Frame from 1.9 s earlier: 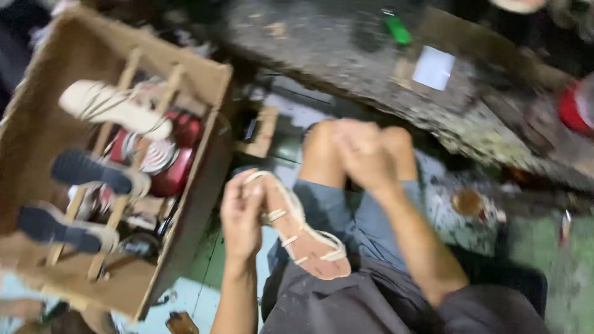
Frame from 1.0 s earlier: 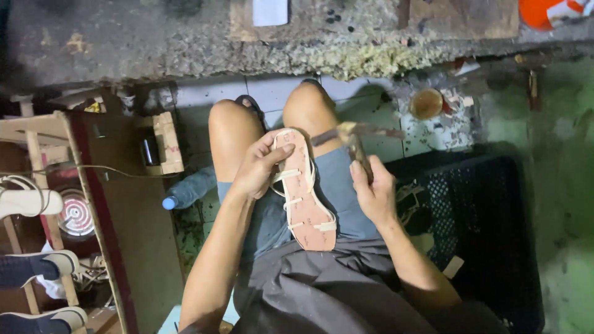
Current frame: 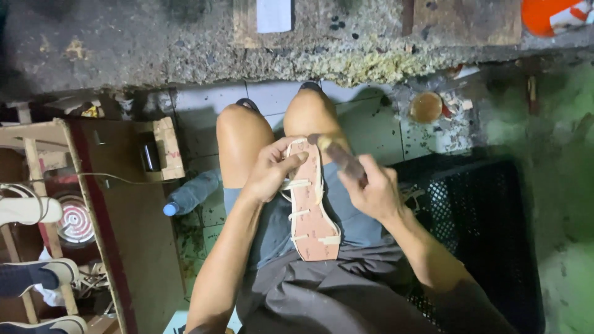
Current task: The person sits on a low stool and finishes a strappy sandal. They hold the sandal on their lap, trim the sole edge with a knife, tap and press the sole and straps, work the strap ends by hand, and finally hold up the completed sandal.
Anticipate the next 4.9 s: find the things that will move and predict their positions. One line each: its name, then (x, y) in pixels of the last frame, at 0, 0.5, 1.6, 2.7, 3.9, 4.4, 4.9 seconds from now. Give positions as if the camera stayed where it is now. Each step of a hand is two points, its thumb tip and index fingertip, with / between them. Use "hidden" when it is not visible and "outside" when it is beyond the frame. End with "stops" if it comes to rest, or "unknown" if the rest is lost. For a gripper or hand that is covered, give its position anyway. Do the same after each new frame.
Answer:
cream strappy sandal upper: (309, 201) (310, 201) (277, 160) (286, 158) (299, 178) stops
cobbler's hammer: (342, 158) (336, 154) (376, 153) (361, 157) (350, 146) (353, 123) (336, 120)
left hand: (305, 154)/(307, 140) (308, 157)/(310, 144) (221, 147)/(204, 133) (298, 218)/(292, 209) (296, 135)/(291, 130) stops
right hand: (341, 169)/(355, 174) (339, 163)/(348, 164) (366, 162)/(369, 181) (352, 173)/(349, 173) (343, 160)/(351, 177) (345, 142)/(354, 150) (330, 137)/(341, 148)

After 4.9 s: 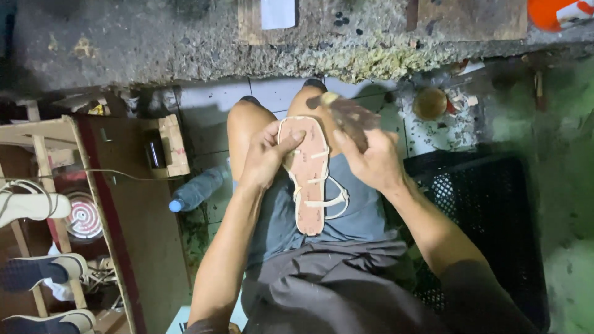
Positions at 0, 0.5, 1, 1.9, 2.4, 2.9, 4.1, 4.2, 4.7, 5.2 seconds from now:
cream strappy sandal upper: (307, 174) (309, 175) (309, 184) (304, 181) (263, 140) (291, 151) (309, 154) (313, 154) (322, 173) (296, 217)
cobbler's hammer: (345, 116) (324, 121) (315, 134) (362, 14) (387, 33) stops
left hand: (305, 133)/(302, 126) (308, 135)/(304, 124) (303, 137)/(301, 133) (273, 134)/(288, 142) (194, 122)/(195, 100) (296, 189)/(279, 176) (318, 192)/(299, 160) (320, 195)/(302, 162) (262, 192)/(235, 145) (292, 187)/(280, 145)
right hand: (339, 134)/(350, 144) (321, 133)/(332, 130) (317, 150)/(326, 136) (369, 32)/(386, 14) (319, 196)/(314, 181) (327, 190)/(327, 187) (326, 195)/(328, 187) (325, 199)/(326, 191) (375, 144)/(379, 126) (314, 207)/(306, 194)

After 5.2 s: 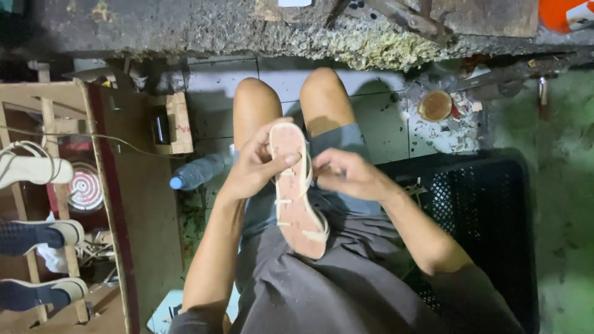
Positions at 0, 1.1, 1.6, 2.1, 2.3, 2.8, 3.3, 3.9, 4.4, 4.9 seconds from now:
cream strappy sandal upper: (296, 190) (296, 159) (297, 164) (252, 138) (266, 104) (296, 129) (294, 118) (289, 100) (299, 105) (275, 166)
left hand: (294, 160)/(286, 118) (297, 159)/(278, 125) (310, 172)/(283, 133) (259, 126)/(210, 102) (260, 126)/(188, 106) (269, 162)/(272, 138) (276, 145)/(263, 121) (280, 154)/(247, 119) (295, 160)/(255, 119) (241, 149)/(228, 130)
right hand: (315, 181)/(307, 168) (317, 153)/(318, 153) (314, 145)/(312, 150) (302, 186)/(304, 156) (314, 166)/(315, 159) (310, 155)/(309, 143) (306, 164)/(302, 156) (314, 153)/(308, 154) (313, 154)/(314, 161) (302, 147)/(293, 136)

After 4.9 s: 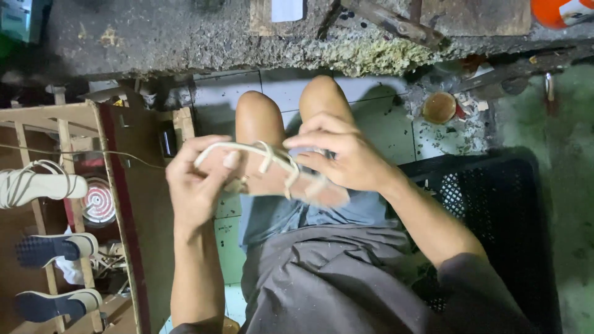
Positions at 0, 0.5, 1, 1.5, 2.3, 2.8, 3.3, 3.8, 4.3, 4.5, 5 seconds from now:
cream strappy sandal upper: (271, 173) (283, 187) (260, 125) (298, 149) (292, 141) (263, 127) (239, 131) (298, 138) (289, 146) stops
black heeled sole with cream rim: (56, 249) (56, 249) (56, 249) (56, 249) (56, 249) (56, 249) (56, 249) (37, 254) (73, 240) (170, 190) (243, 187)
left hand: (238, 158)/(226, 141) (262, 148)/(257, 140) (195, 109)/(174, 83) (292, 159)/(294, 144) (271, 151)/(267, 144) (247, 140)/(244, 140) (244, 175)/(219, 153) (69, 225)/(62, 243) (114, 249)/(107, 245) (224, 225)/(204, 210) (202, 182)/(185, 163)
right hand: (295, 154)/(286, 144) (294, 160)/(295, 165) (323, 176)/(311, 158) (307, 168)/(306, 158) (317, 156)/(311, 150) (279, 214)/(281, 170) (309, 166)/(305, 147) (366, 140)/(361, 131) (363, 131)/(368, 114) (265, 246)/(258, 173) (353, 171)/(349, 169)

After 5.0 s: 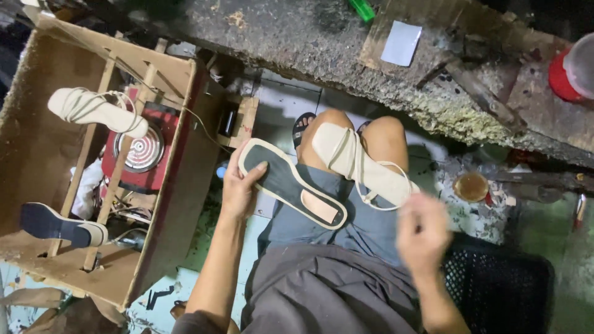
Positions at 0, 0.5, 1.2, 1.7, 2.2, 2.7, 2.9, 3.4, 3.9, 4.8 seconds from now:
cream strappy sandal upper: (364, 165) (364, 165) (364, 165) (361, 162) (372, 149) (321, 177) (320, 176) (320, 174) (321, 176) (317, 182)
black heeled sole with cream rim: (292, 184) (309, 172) (302, 184) (287, 177) (320, 169) hidden hidden hidden hidden hidden
left hand: (263, 165)/(251, 142) (276, 155)/(268, 142) (285, 158)/(276, 146) (255, 158)/(246, 151) (290, 151)/(281, 136) (293, 160)/(276, 133) (293, 160)/(278, 133) (292, 160)/(279, 133) (292, 169)/(269, 139) (275, 162)/(261, 147)
right hand: (409, 207)/(406, 203) (412, 170)/(427, 156) (316, 210)/(332, 214) (391, 190)/(396, 183) (392, 167)/(392, 160) (355, 198)/(352, 187) (355, 196)/(351, 187) (353, 194)/(350, 186) (354, 195)/(350, 186) (360, 209)/(359, 198)

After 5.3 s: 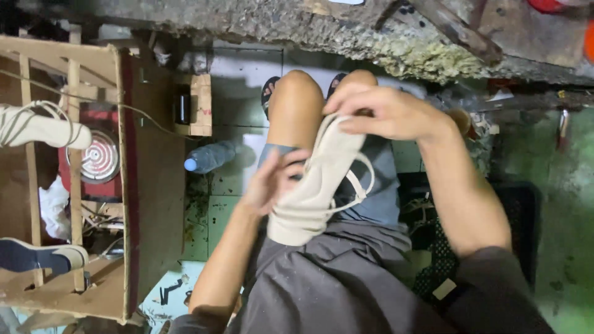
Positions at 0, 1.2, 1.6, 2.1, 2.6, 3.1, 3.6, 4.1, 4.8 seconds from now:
cream strappy sandal upper: (320, 181) (282, 199) (279, 191) (276, 188) (260, 199) (275, 196) (319, 144) (312, 152) (307, 153)
black heeled sole with cream rim: (320, 148) (267, 174) (265, 178) (267, 169) (279, 157) (290, 145) (299, 135) (319, 135) (328, 132)
left hand: (275, 154)/(307, 155) (252, 151)/(273, 156) (255, 159)/(275, 165) (254, 159)/(276, 163) (255, 197)/(254, 161) (217, 162)/(235, 150) (267, 167)/(268, 140) (302, 158)/(299, 136) (292, 159)/(296, 143)
right hand: (338, 128)/(336, 126) (264, 208)/(287, 167) (263, 206)/(286, 168) (261, 204)/(283, 163) (256, 205)/(262, 165) (331, 147)/(309, 145) (379, 124)/(367, 112) (313, 156)/(306, 134) (301, 157)/(298, 140)

